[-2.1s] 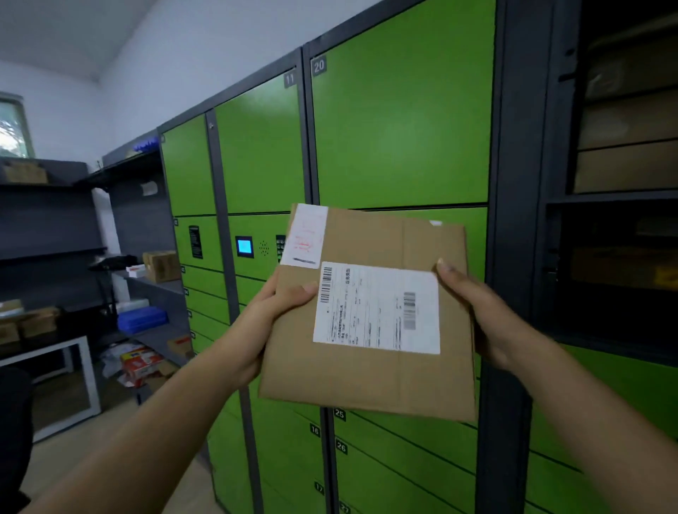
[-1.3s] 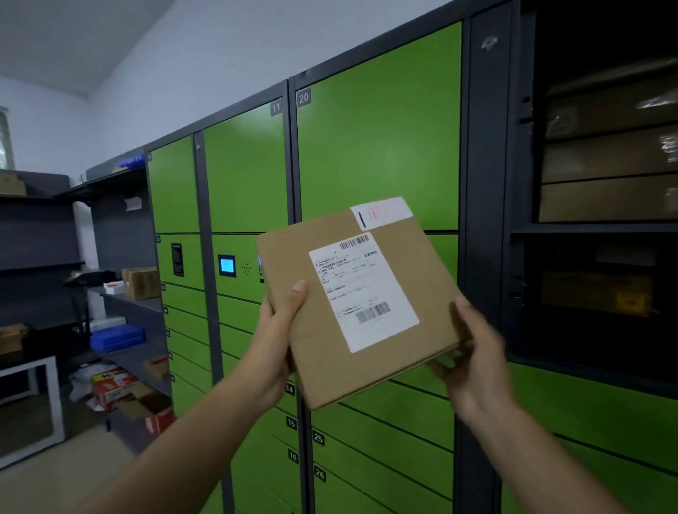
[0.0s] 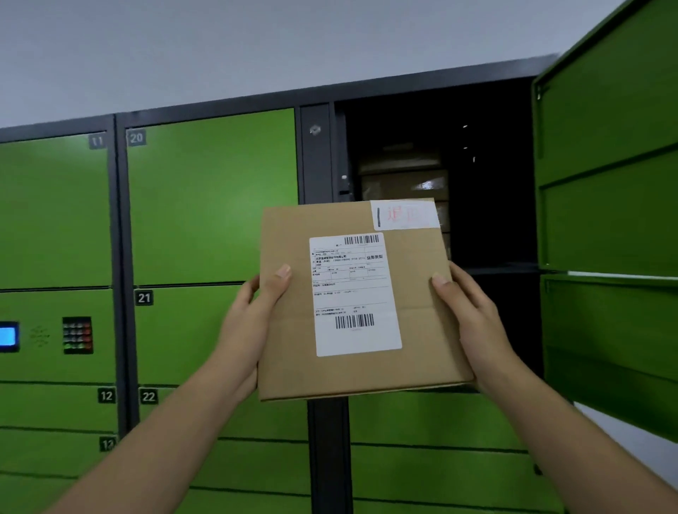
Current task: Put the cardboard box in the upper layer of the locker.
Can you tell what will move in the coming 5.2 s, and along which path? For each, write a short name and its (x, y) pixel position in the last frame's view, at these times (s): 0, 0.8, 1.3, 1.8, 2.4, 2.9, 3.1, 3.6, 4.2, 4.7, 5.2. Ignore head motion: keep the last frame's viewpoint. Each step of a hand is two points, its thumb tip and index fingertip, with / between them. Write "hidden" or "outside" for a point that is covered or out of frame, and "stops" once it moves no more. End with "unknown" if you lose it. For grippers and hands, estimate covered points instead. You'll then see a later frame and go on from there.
flat cardboard box with shipping label: (358, 299) (446, 197) (456, 197) (464, 208) (469, 211) (471, 215) (470, 216) (471, 218) (473, 213) (473, 213) hidden
left hand: (287, 271)/(286, 272) (398, 171)/(397, 177) (435, 172)/(408, 177) (474, 204)/(455, 174) (467, 229)/(459, 194) (462, 235)/(457, 202) (463, 235)/(456, 202) (446, 238)/(446, 208) (391, 217)/(386, 223) (305, 290)/(314, 299) outside
right hand: (440, 276)/(440, 256) (513, 183)/(499, 184) (471, 206)/(486, 194) (474, 188)/(484, 178) (465, 217)/(472, 185) (450, 237)/(474, 195) (453, 235)/(472, 196) (469, 234)/(469, 201) (457, 224)/(451, 222) (416, 292)/(407, 298) outside

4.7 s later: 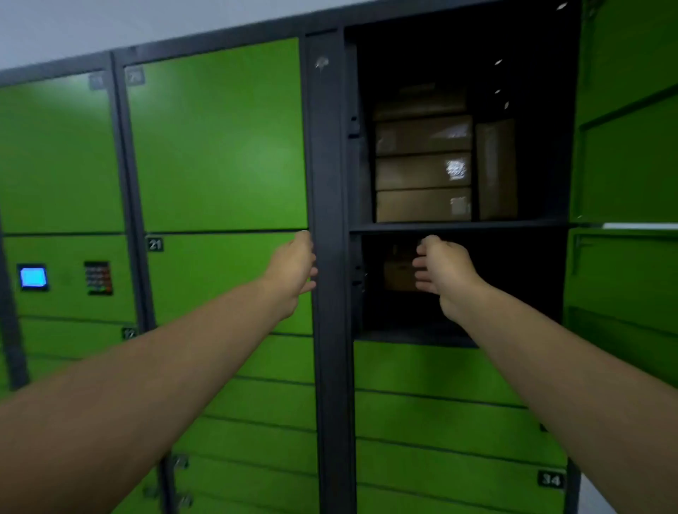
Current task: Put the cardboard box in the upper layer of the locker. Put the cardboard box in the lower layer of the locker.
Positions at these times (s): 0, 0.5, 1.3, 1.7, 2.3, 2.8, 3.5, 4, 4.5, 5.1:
left hand: (307, 237)/(318, 248) outside unknown
right hand: (425, 243)/(416, 250) (269, 503)/outside outside outside outside outside unknown

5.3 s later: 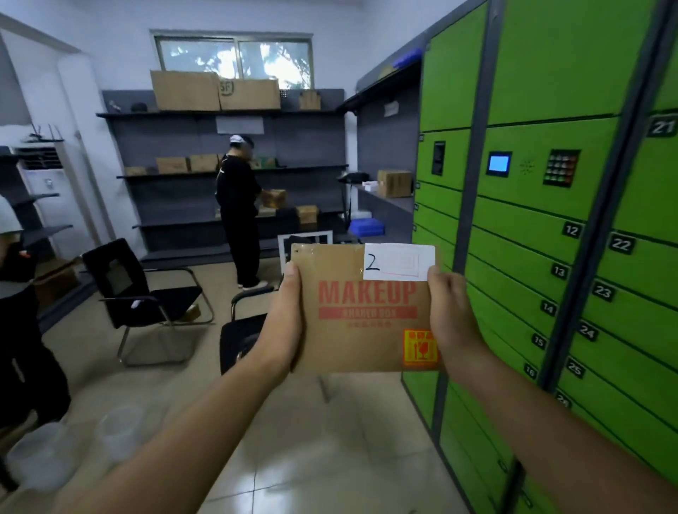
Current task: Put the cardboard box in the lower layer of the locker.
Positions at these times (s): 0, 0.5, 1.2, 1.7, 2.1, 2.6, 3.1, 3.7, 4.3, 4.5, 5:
MAKEUP box with number 2 label and yellow sticker: (366, 308) (552, 294) outside hidden hidden hidden hidden hidden hidden hidden hidden
left hand: (291, 268)/(341, 290) (472, 231)/(497, 252) outside unknown
right hand: (434, 264)/(424, 278) outside/(637, 267) unknown

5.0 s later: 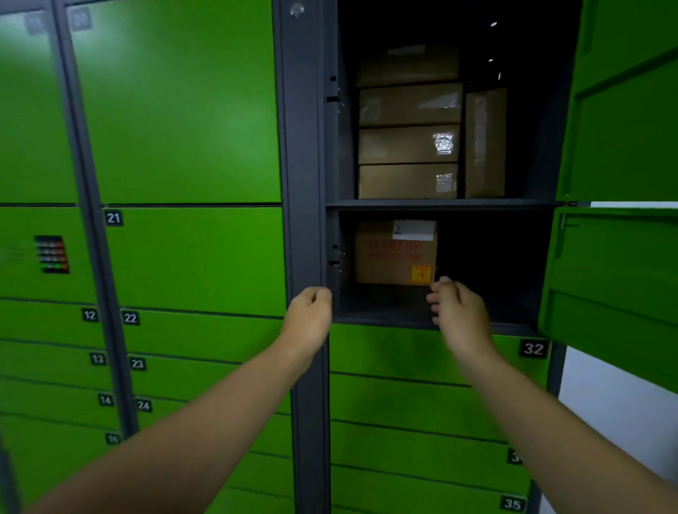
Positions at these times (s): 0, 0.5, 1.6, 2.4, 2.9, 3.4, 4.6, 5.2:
MAKEUP box with number 2 label and white strip: hidden hidden outside outside outside outside outside (98, 417)
left hand: (324, 289)/(334, 296) outside outside outside outside outside outside unknown
right hand: (443, 280)/(428, 290) (290, 466)/(287, 496) outside outside outside outside (127, 446)/(145, 446) (161, 380)/(172, 354)

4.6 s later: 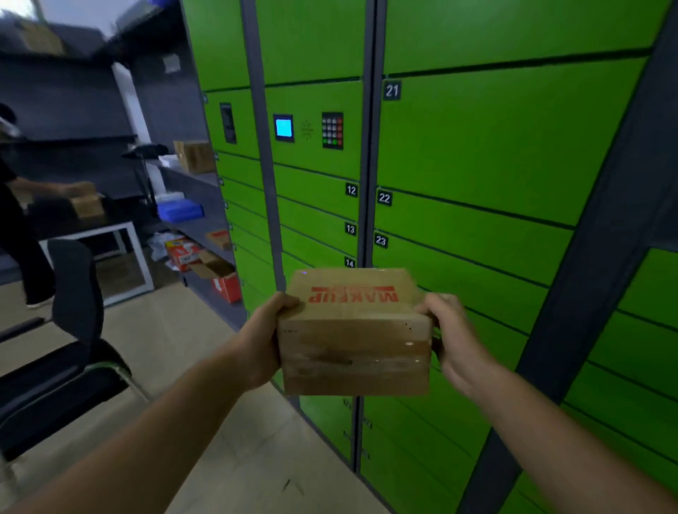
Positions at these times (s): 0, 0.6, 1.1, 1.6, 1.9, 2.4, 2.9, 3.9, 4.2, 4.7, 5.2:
MAKEUP box with number 2 label and white strip: (355, 331) (394, 274) (446, 295) (444, 274) (466, 276) (518, 238) outside outside outside outside outside
right hand: (412, 303)/(421, 308) (453, 256)/(459, 234) (546, 195)/(505, 238) (537, 240)/(521, 250) (552, 250)/(559, 249) (662, 221)/(630, 223) outside outside outside outside outside

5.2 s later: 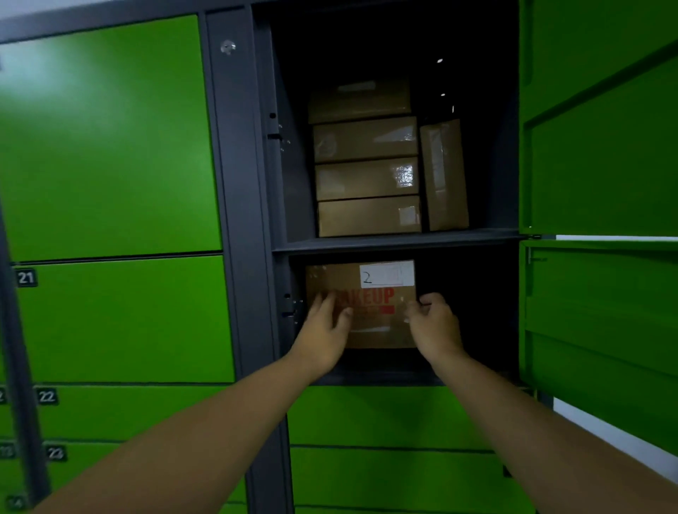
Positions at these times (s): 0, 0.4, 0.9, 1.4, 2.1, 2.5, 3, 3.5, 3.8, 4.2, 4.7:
left hand: (349, 307)/(333, 288) (233, 382)/(241, 373) outside outside unknown
right hand: (411, 301)/(415, 301) (354, 365)/(338, 370) outside outside outside outside outside outside outside outside outside

